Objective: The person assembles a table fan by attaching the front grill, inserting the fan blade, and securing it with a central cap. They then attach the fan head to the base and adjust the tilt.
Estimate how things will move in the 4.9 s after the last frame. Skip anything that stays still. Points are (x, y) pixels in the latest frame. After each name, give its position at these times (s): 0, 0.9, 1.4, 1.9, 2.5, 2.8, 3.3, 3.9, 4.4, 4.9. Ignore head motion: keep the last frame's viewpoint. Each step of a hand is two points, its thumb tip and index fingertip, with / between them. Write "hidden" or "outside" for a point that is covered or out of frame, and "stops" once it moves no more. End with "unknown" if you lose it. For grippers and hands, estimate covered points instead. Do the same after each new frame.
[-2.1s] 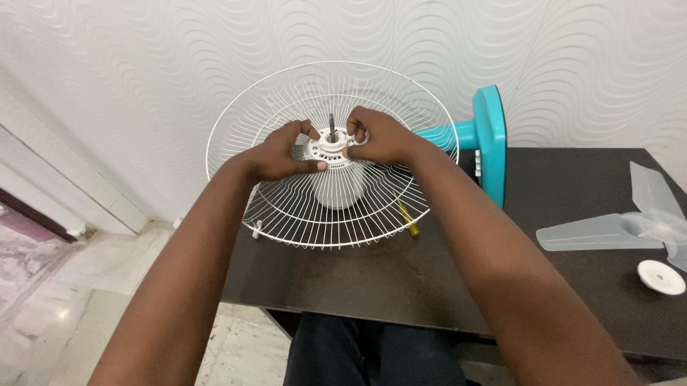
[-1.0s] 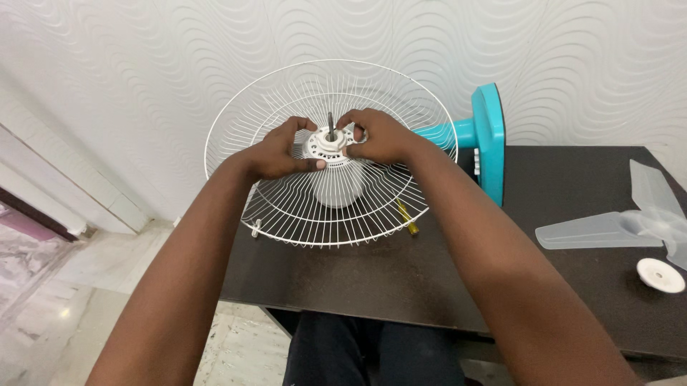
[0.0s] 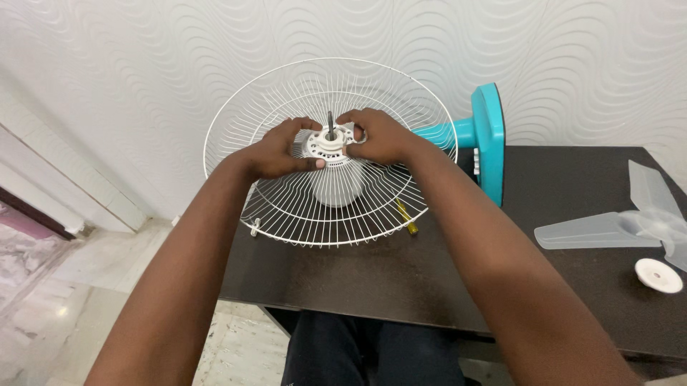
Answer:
right hand: (347, 155)/(340, 123) (349, 153)/(347, 130) (349, 153)/(350, 136) (348, 154)/(349, 134) (350, 154)/(348, 131) (349, 153)/(348, 132) (350, 153)/(349, 128) (349, 155)/(343, 125) (351, 156)/(343, 126) (355, 161)/(342, 132)

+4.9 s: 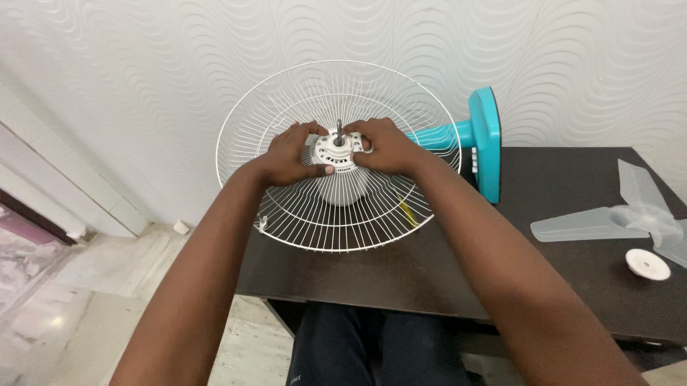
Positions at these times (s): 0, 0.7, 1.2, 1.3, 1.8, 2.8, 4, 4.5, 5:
left hand: (332, 178)/(320, 137) (336, 176)/(320, 140) (337, 173)/(327, 138) (336, 169)/(327, 140) (316, 150)/(315, 126) (328, 159)/(329, 134) (340, 163)/(330, 143) (321, 158)/(326, 145) (335, 163)/(329, 144)
right hand: (358, 161)/(345, 133) (358, 165)/(346, 126) (354, 165)/(347, 130) (353, 163)/(347, 131) (349, 168)/(346, 125) (348, 174)/(345, 133) (336, 170)/(344, 136) (339, 174)/(344, 138) (342, 175)/(356, 149)

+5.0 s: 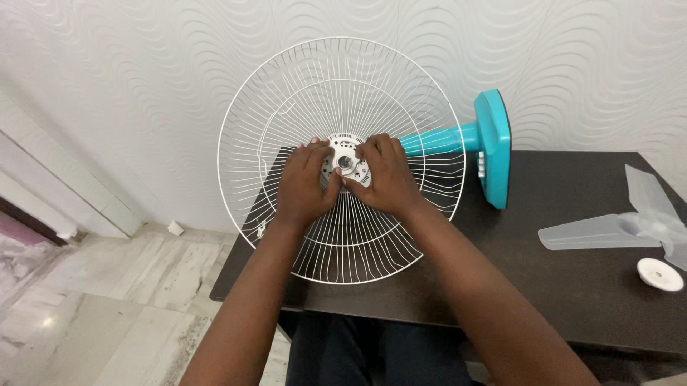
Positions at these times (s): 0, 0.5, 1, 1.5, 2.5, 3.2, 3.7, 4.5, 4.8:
right hand: (344, 181)/(359, 154) (352, 188)/(361, 166) (357, 186)/(347, 143) (358, 182)/(352, 144) (335, 179)/(363, 156) (355, 176)/(365, 159) (357, 177)/(361, 161) (355, 180)/(348, 144) (349, 181)/(352, 144)

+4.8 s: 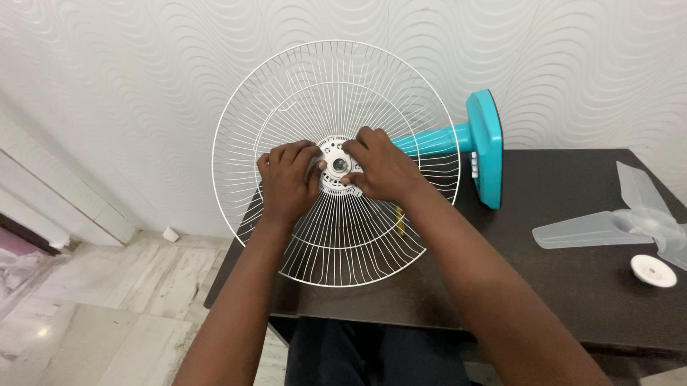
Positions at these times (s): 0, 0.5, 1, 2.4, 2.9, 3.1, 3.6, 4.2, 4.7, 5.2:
left hand: (322, 162)/(317, 152) (324, 161)/(317, 154) (334, 185)/(314, 154) (326, 178)/(316, 156) (326, 176)/(316, 154) (324, 175)/(315, 154) (314, 169)/(314, 155) (306, 169)/(311, 156) (304, 175)/(310, 157) (307, 169)/(311, 158)
right hand: (342, 185)/(343, 148) (334, 184)/(350, 157) (342, 180)/(350, 154) (353, 179)/(355, 167) (342, 179)/(354, 168) (334, 178)/(354, 169) (330, 178)/(352, 168) (326, 177)/(350, 167) (323, 175)/(348, 169) (324, 175)/(352, 165)

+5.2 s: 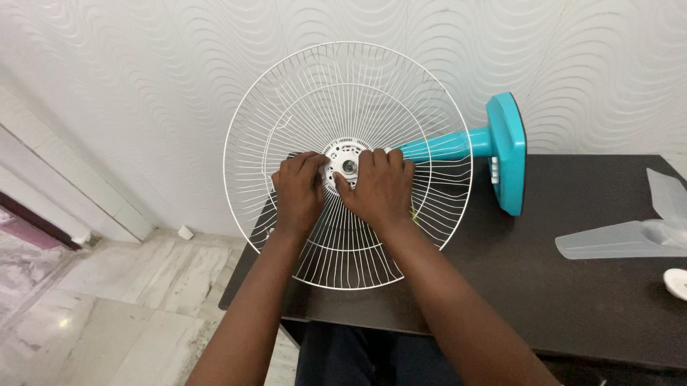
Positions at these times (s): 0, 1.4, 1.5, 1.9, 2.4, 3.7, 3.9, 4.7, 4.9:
white plastic lock nut: (349, 167) (342, 159) (343, 159) (353, 166) (371, 164) stops
translucent three-wing fan blade: (667, 233) (667, 233) (667, 233) (667, 233) (667, 233) (667, 233) (667, 233) (667, 233) outside
left hand: (321, 170)/(326, 159) (325, 180)/(326, 159) (323, 178)/(326, 157) (326, 176)/(325, 160) (339, 190)/(324, 167) (417, 238)/(421, 224) (425, 249)/(424, 232) (430, 244)/(432, 237) (430, 243)/(433, 236)
right hand: (338, 177)/(366, 166) (337, 150)/(352, 149) (339, 157)/(353, 149) (350, 197)/(358, 162) (367, 226)/(370, 211) (416, 227)/(422, 232) (444, 216)/(440, 224) (509, 228)/(550, 227) (520, 229)/(587, 221)

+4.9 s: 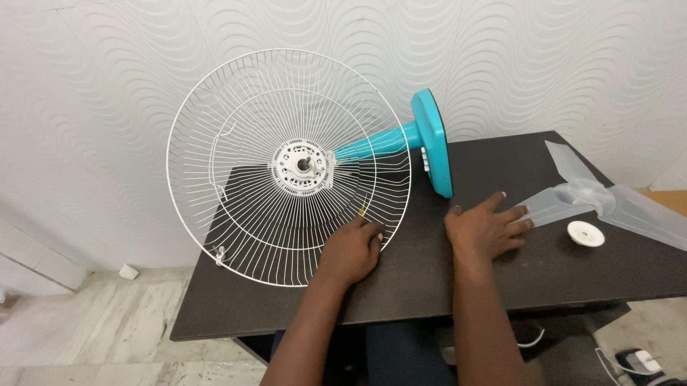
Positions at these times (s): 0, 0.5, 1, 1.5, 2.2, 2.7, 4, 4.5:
translucent three-wing fan blade: (580, 194) (578, 193) (569, 184) (509, 138) (509, 99) (346, 169) (307, 166) (304, 163)
right hand: (456, 209)/(507, 194) (491, 211)/(521, 201) (504, 214)/(525, 208) (502, 199)/(521, 190) (460, 196)/(478, 172) (396, 197)/(396, 193) (365, 177)/(372, 175) (365, 173)/(371, 171)

